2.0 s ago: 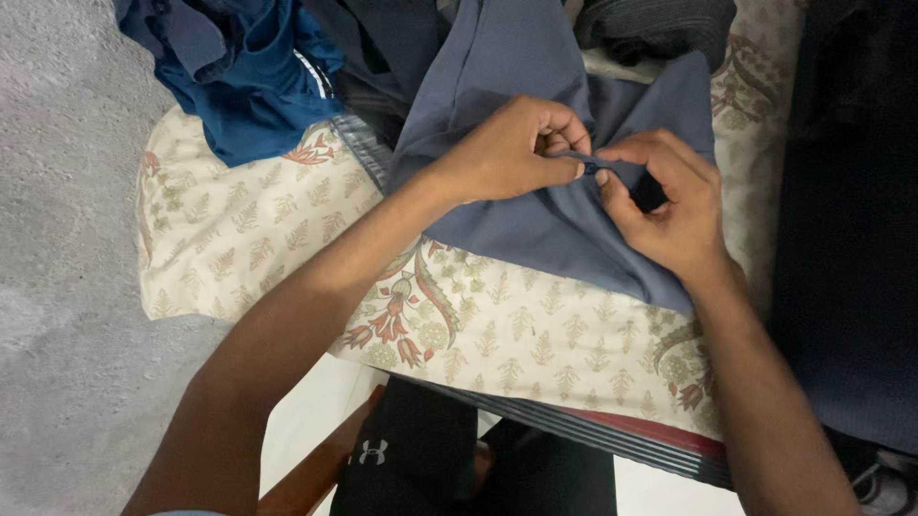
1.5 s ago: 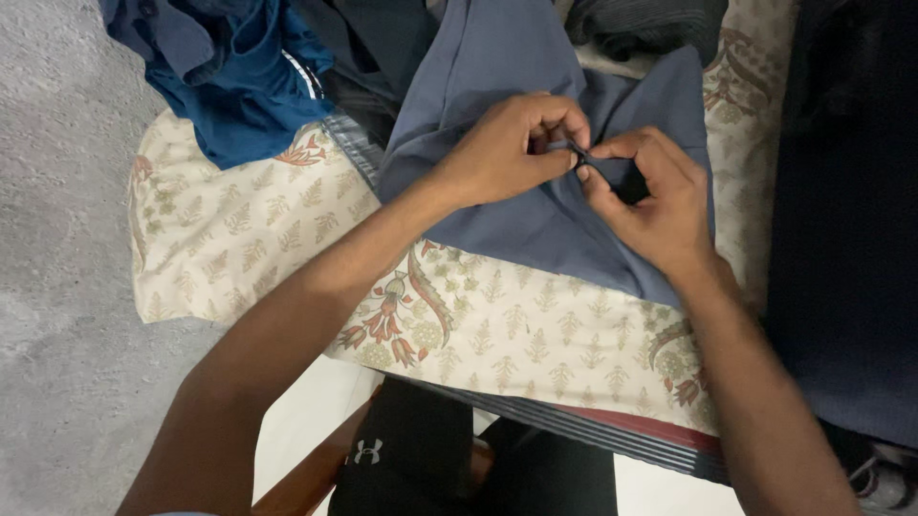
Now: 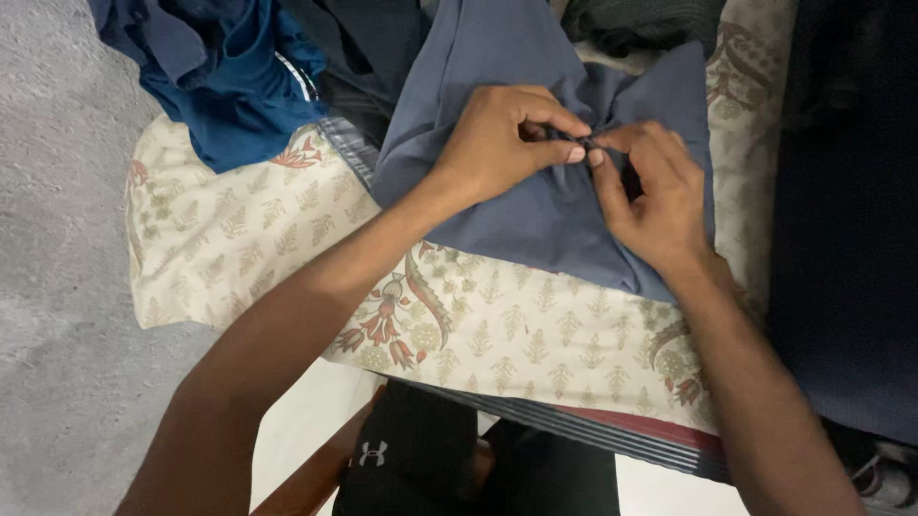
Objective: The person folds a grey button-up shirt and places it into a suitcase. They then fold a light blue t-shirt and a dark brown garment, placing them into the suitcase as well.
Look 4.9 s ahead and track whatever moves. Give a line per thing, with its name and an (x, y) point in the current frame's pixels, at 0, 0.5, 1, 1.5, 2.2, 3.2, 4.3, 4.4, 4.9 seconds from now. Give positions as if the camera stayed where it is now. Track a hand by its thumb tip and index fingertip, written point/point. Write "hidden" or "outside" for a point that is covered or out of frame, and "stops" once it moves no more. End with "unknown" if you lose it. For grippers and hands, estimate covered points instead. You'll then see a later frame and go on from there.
grey button-up shirt: (552, 183) (557, 169) (547, 165) (544, 164) (546, 166) (548, 162) stops
left hand: (579, 152)/(582, 128) (565, 110)/(560, 95) (551, 87)/(543, 89) (555, 105)/(552, 97) (552, 105)/(550, 84) (550, 96)/(545, 87) (548, 91)/(549, 79) (549, 90)/(550, 79) (596, 179)/(596, 117)
right hand: (598, 153)/(601, 146) (698, 98)/(698, 94) (608, 143)/(618, 117) (596, 155)/(609, 133) (622, 134)/(644, 135) (609, 142)/(632, 136) (623, 140)/(639, 134) (630, 144)/(640, 136) (614, 151)/(616, 142)

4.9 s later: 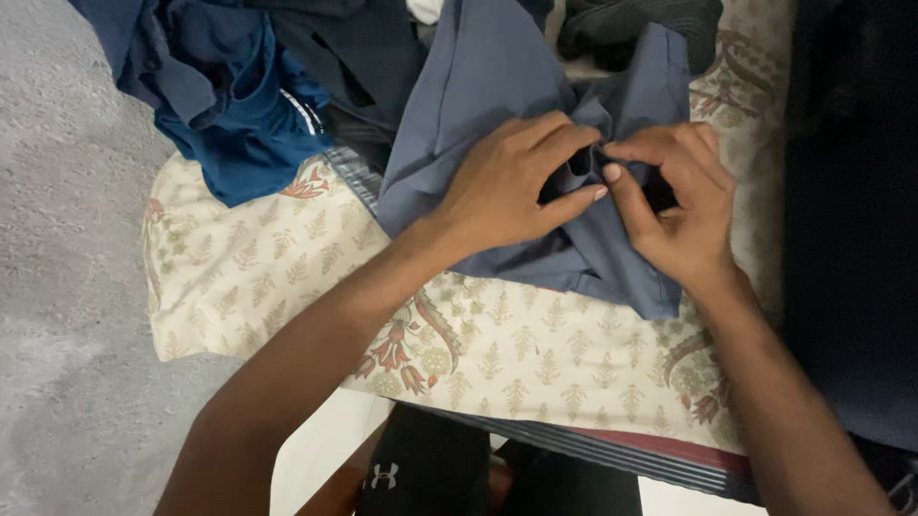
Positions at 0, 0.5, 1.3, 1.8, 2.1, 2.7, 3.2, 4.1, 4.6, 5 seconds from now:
grey button-up shirt: (554, 179) (555, 172) (549, 199) (547, 197) (546, 201) (545, 204) (548, 209) stops
left hand: (598, 195)/(595, 135) (586, 169)/(584, 139) (568, 174)/(580, 156) (569, 173)/(582, 155) (585, 174)/(584, 163) (581, 171)/(582, 154) (577, 168)/(581, 149) (587, 180)/(586, 149) (582, 168)/(589, 150) (584, 173)/(588, 154)
right hand: (615, 166)/(617, 158) (615, 165)/(619, 155) (623, 156)/(618, 151) (606, 171)/(611, 158) (600, 176)/(607, 158) (604, 172)/(623, 169) (591, 183)/(610, 175) (609, 166)/(610, 168) (608, 164)/(610, 170) (600, 170)/(611, 163)

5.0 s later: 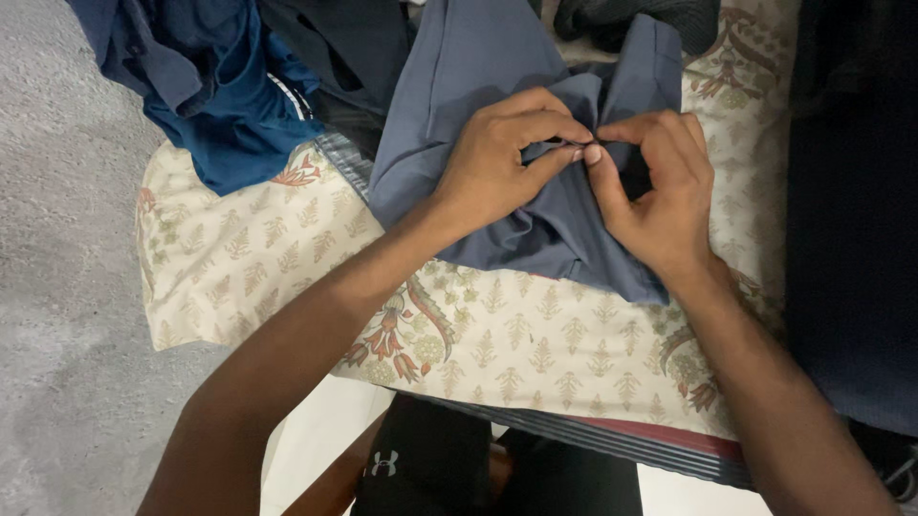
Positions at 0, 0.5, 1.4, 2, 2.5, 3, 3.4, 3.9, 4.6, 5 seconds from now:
grey button-up shirt: (548, 189) (552, 188) (547, 189) (550, 186) (545, 168) (546, 199) stops
left hand: (579, 152)/(583, 132) (584, 147)/(578, 131) (578, 139)/(582, 128) (585, 149)/(591, 138) (593, 165)/(589, 140) (590, 154)/(579, 121) (588, 157)/(585, 130) (581, 157)/(589, 139) (588, 156)/(590, 125) (587, 166)/(584, 134)

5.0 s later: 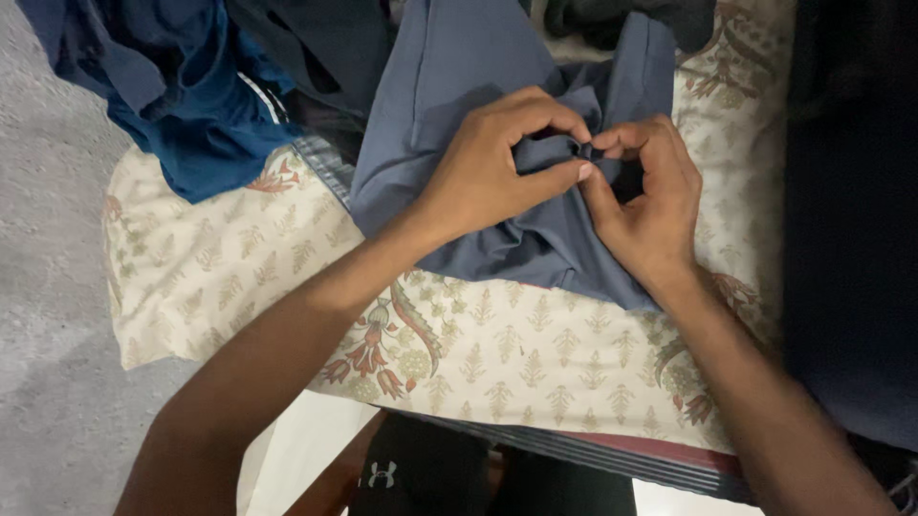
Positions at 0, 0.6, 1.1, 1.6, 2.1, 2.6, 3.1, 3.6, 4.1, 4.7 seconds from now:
grey button-up shirt: (536, 204) (538, 201) (541, 199) (539, 203) (540, 206) (540, 169) (539, 169) (540, 169) (538, 173) (546, 149)
left hand: (582, 170)/(579, 137) (578, 169)/(567, 152) (583, 165)/(585, 120) (583, 168)/(586, 124) (576, 167)/(570, 131) (572, 167)/(568, 132) (572, 170)/(569, 133) (573, 173)/(569, 137) (555, 117)/(538, 53) (466, 35)/outside
right hand: (584, 161)/(608, 147) (577, 167)/(596, 147) (595, 153)/(613, 145) (592, 150)/(610, 147) (590, 147)/(610, 149) (589, 144)/(606, 143) (586, 145)/(593, 136) (592, 144)/(588, 120) (670, 115)/(650, 115) (798, 67)/(744, 74)

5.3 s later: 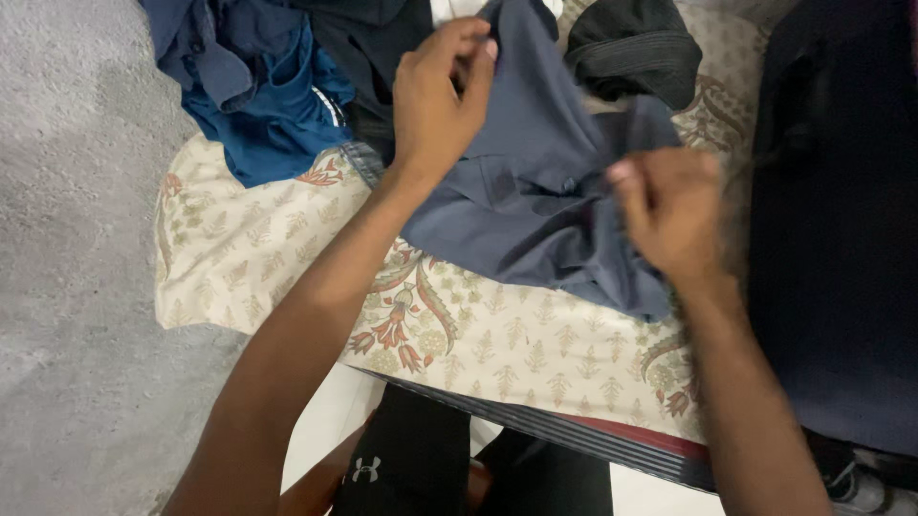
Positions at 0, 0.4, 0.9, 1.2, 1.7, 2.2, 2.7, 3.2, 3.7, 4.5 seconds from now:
grey button-up shirt: (545, 179) (552, 177) (561, 181) (561, 190) (561, 191) stops
left hand: (491, 46)/(482, 21) (485, 49)/(460, 36) (609, 308)/(615, 283) (588, 271)/(599, 216) (575, 276)/(603, 230) (575, 235)/(573, 228) (564, 177)/(564, 167) (599, 243)/(571, 218) (593, 187)/(571, 162) (571, 150)/(578, 141)
right hand: (620, 170)/(630, 171) (708, 135)/(710, 135) (798, 186)/(675, 164) (734, 153)/(659, 181) (722, 156)/(654, 189) (643, 157)/(632, 184) (582, 215)/(594, 175) (597, 179)/(610, 163) (599, 180)/(595, 172) (605, 171)/(610, 160)

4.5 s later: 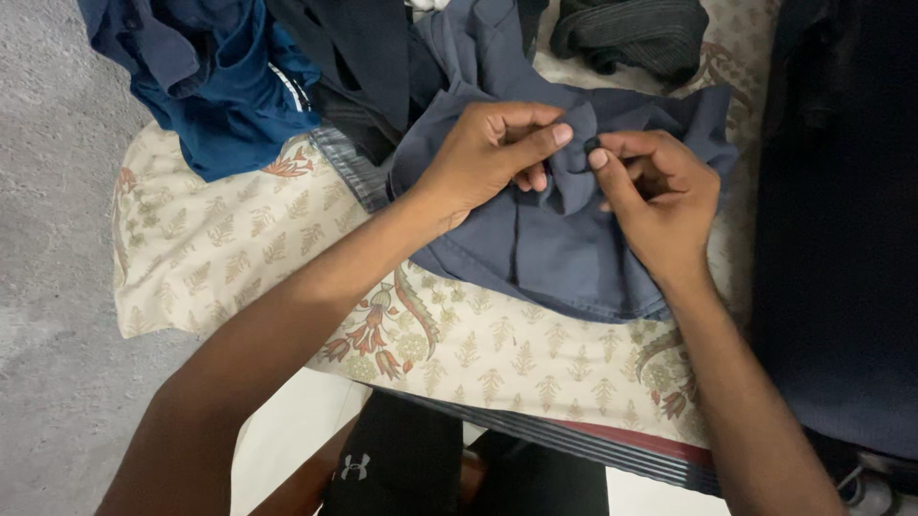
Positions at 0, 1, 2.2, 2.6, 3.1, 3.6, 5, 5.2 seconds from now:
left hand: (563, 133)/(572, 123) (565, 165)/(555, 166) (546, 169)/(538, 153) (546, 165)/(558, 162) (554, 153)/(551, 143) (545, 175)/(546, 160) (578, 153)/(550, 105) (589, 163)/(571, 133)
right hand: (599, 155)/(605, 143) (578, 169)/(592, 170) (571, 164)/(581, 165) (580, 163)/(585, 155) (567, 166)/(577, 164) (570, 160)/(574, 153) (617, 167)/(604, 171) (605, 168)/(602, 163)

